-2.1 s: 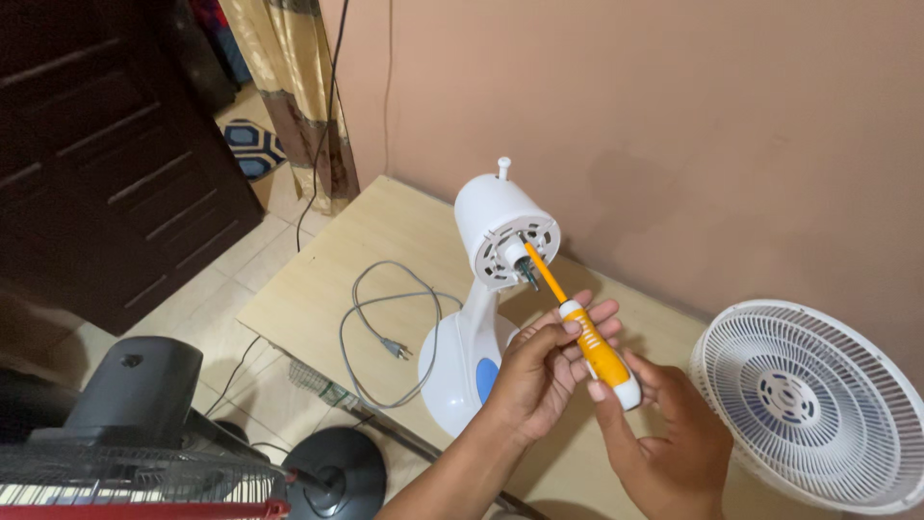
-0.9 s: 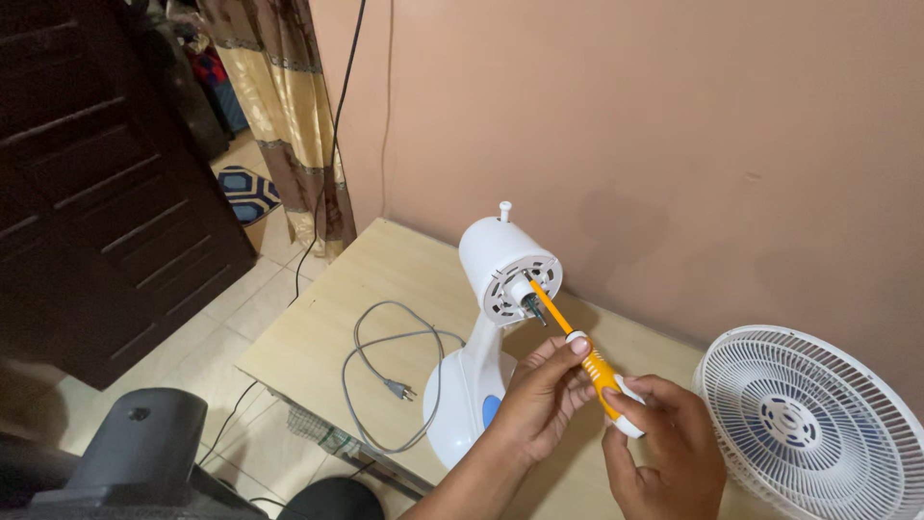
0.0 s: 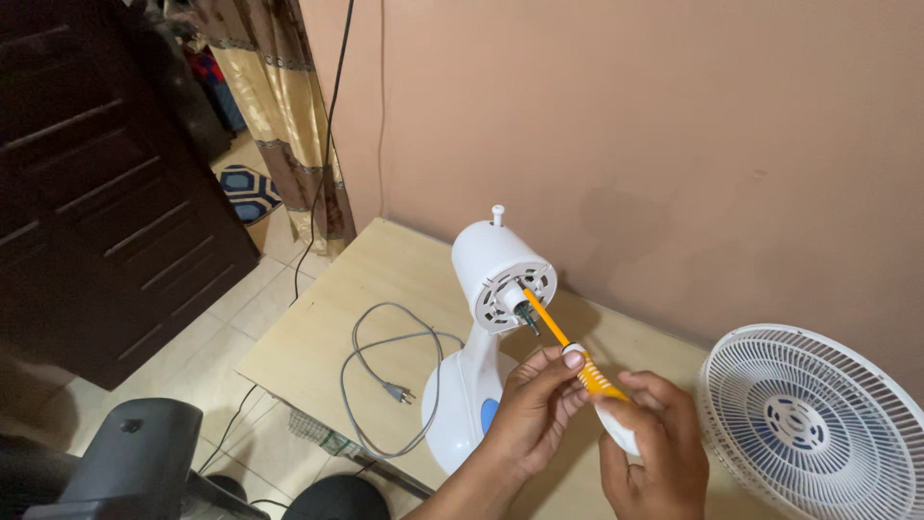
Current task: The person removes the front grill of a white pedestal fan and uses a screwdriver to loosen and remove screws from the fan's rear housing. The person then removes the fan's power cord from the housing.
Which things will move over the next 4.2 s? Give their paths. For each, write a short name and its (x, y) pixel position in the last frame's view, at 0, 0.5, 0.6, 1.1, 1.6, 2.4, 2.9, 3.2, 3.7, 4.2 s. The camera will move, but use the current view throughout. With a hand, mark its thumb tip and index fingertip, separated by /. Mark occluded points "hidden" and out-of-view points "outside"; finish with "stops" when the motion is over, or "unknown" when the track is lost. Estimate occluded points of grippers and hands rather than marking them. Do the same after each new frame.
orange and white screwdriver: (579, 363) (589, 363) (589, 365) (596, 358) (601, 352) (601, 353) (607, 359) (633, 389) (726, 451) (778, 446)
small metal screw: (520, 283) (520, 283) (520, 283) (520, 283) (520, 283) (522, 278) (525, 285) (524, 308) (553, 422) hidden
left hand: (573, 357)/(578, 353) (572, 355)/(588, 340) (578, 350)/(588, 344) (580, 357)/(596, 328) (581, 354)/(593, 331) (524, 291)/(524, 278) (526, 292)/(526, 281) (529, 319)/(529, 309) (552, 428)/(558, 420) (585, 444)/(592, 438)
right hand: (604, 422)/(605, 395) (606, 408)/(636, 372) (611, 409)/(627, 374) (613, 394)/(646, 364) (604, 399)/(658, 351) (622, 397)/(633, 376) (628, 403)/(641, 379) (663, 440)/(689, 410) (795, 484)/(822, 440) (851, 495)/(843, 487)

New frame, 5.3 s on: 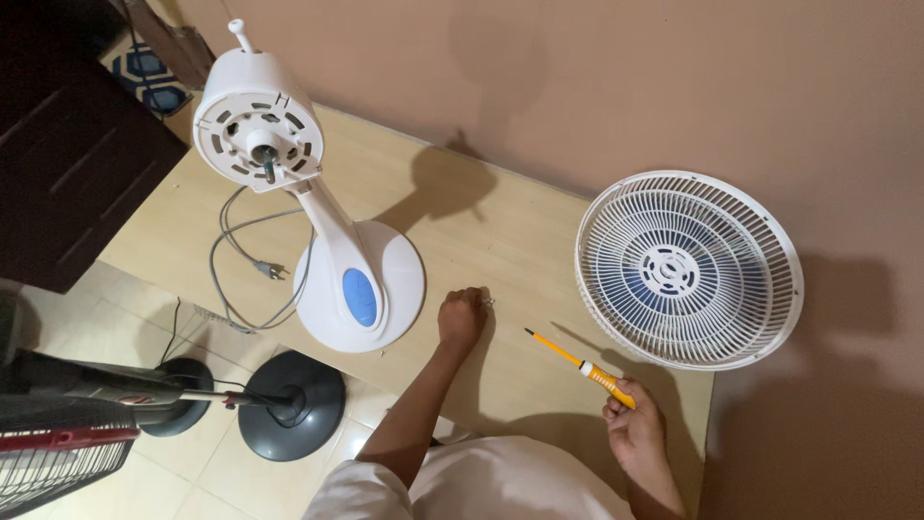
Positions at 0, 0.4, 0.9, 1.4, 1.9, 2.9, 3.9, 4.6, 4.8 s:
orange and white screwdriver: (585, 368) (547, 363) (482, 347) (466, 334) (455, 316) (445, 294) (423, 287) (417, 274) (417, 276)
white fan body with motor housing: (321, 209) (321, 209) (321, 209) (312, 209) (305, 200) (366, 224) (379, 235) stops
left hand: (480, 301)/(479, 295) (456, 317)/(444, 295) (323, 206)/(193, 201) (311, 171)/(174, 144) (266, 157)/(168, 91) (332, 192)/(276, 100) (355, 238)/(283, 206) (349, 218)/(300, 169) (348, 218)/(301, 168)
right hand: (624, 381)/(624, 379) (579, 380)/(577, 377) (504, 356)/(510, 356) (491, 353)/(482, 352) (483, 335)/(472, 336) (477, 316)/(467, 314) (463, 304)/(450, 307) (456, 286)/(440, 290) (456, 287)/(442, 294)

